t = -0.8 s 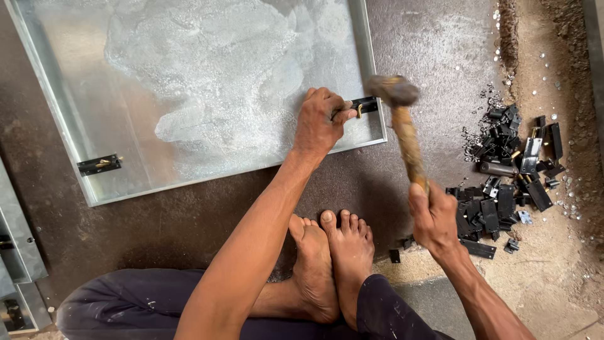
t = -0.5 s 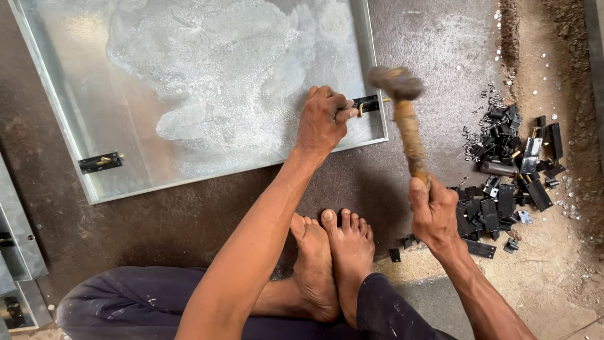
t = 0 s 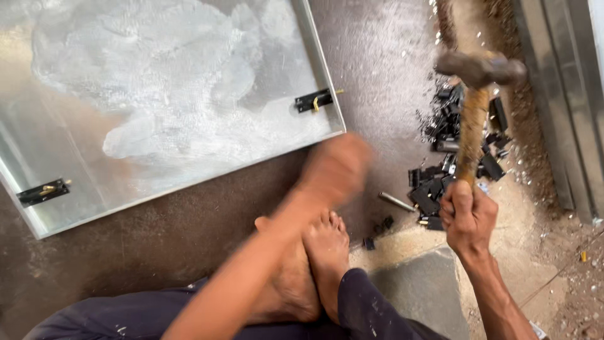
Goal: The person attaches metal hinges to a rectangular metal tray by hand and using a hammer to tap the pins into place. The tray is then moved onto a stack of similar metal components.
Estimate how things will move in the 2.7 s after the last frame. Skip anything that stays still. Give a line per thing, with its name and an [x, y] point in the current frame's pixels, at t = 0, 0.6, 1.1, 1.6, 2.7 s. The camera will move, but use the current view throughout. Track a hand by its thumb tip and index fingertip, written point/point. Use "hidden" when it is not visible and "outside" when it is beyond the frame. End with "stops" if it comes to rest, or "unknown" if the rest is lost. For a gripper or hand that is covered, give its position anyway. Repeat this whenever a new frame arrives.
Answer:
hammer with wooden handle: [474, 115] [418, 152] [389, 102] [422, 162] [401, 170]
short steel punch rod: [397, 201] [327, 70] [329, 80] [329, 81] [318, 70]
left hand: [355, 158]/[364, 151] [336, 75]/[339, 59] [335, 78]/[337, 63] [339, 84]/[339, 77] [327, 77]/[331, 59]
right hand: [460, 185]/[446, 203] [433, 205]/[427, 223] [436, 166]/[433, 189] [439, 212]/[434, 231] [414, 222]/[409, 235]

